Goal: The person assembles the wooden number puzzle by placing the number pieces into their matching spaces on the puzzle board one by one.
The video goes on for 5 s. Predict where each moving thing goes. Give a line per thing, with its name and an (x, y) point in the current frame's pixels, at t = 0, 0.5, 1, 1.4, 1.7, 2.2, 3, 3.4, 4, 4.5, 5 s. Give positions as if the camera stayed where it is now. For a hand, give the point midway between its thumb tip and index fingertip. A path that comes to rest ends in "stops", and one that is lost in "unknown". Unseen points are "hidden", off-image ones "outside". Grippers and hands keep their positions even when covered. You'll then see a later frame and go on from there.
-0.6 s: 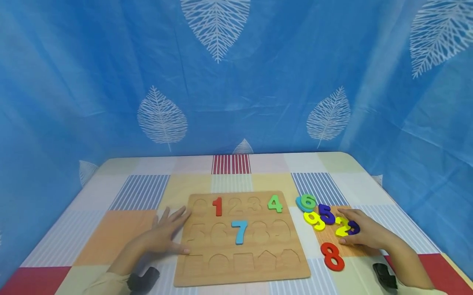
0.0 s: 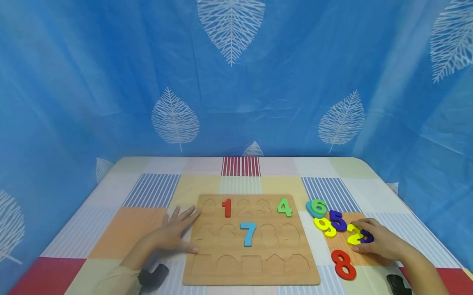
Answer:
yellow number 2 piece: (356, 234) (355, 234) (349, 222) (335, 211) (316, 203) (280, 194) (250, 192) (244, 194) (243, 199) (244, 203) (243, 204)
right hand: (354, 237) (353, 235) (348, 223) (335, 213) (313, 206) (280, 194) (252, 193) (245, 195) (244, 201) (244, 205) (243, 206)

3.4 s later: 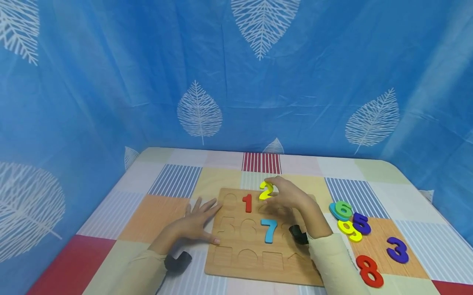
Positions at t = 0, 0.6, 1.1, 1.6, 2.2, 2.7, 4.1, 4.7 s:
yellow number 2 piece: (266, 191) (265, 196) (265, 200) (264, 201) stops
right hand: (268, 192) (265, 198) (265, 201) (264, 203) (263, 204) (263, 205) (292, 200) (334, 219)

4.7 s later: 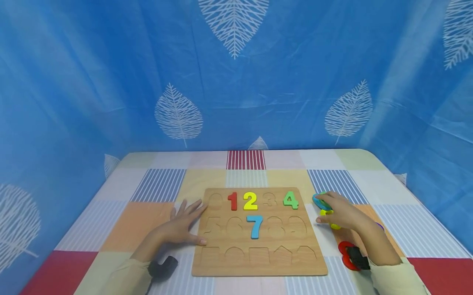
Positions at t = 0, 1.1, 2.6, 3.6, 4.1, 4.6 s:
purple number 3 piece: (380, 227) (374, 233) (373, 225) (310, 188) (290, 188) (277, 191)
right hand: (317, 210) (367, 232) (369, 228) (307, 190) (288, 189) (275, 192)

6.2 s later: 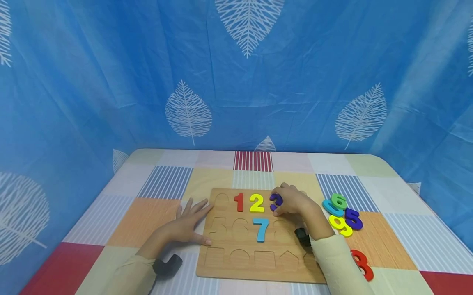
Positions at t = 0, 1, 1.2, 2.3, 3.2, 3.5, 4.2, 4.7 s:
green number 6 piece: (338, 201) (338, 201) (338, 201) (340, 201) (316, 192) (292, 200) (251, 217) (241, 226)
right hand: (274, 205) (284, 203) (298, 198) (341, 201) (315, 193) (292, 199) (249, 217) (239, 228)

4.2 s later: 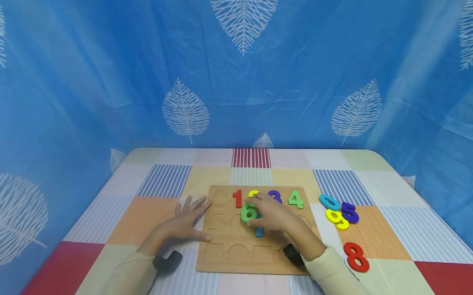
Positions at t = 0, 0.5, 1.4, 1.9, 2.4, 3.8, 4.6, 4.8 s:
green number 6 piece: (249, 213) (240, 222) (239, 226) stops
purple number 5 piece: (350, 213) (350, 213) (350, 213) (350, 213) hidden (347, 208) (288, 197) (278, 196)
right hand: (247, 213) (237, 224) (240, 226) (272, 217) (304, 201) (347, 211) (287, 199) (277, 198)

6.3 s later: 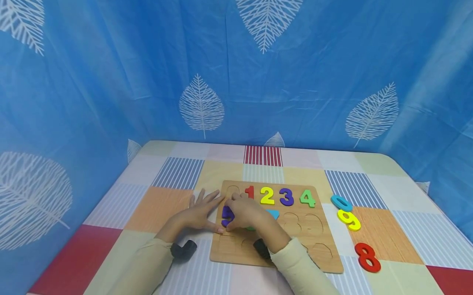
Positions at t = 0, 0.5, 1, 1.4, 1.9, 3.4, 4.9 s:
red number 8 piece: (367, 257) (367, 257) (367, 257) (367, 257) (367, 257) (367, 257) (322, 211)
right hand: (227, 220) (228, 220) (229, 221) (235, 217) (258, 218) (367, 261) (319, 215)

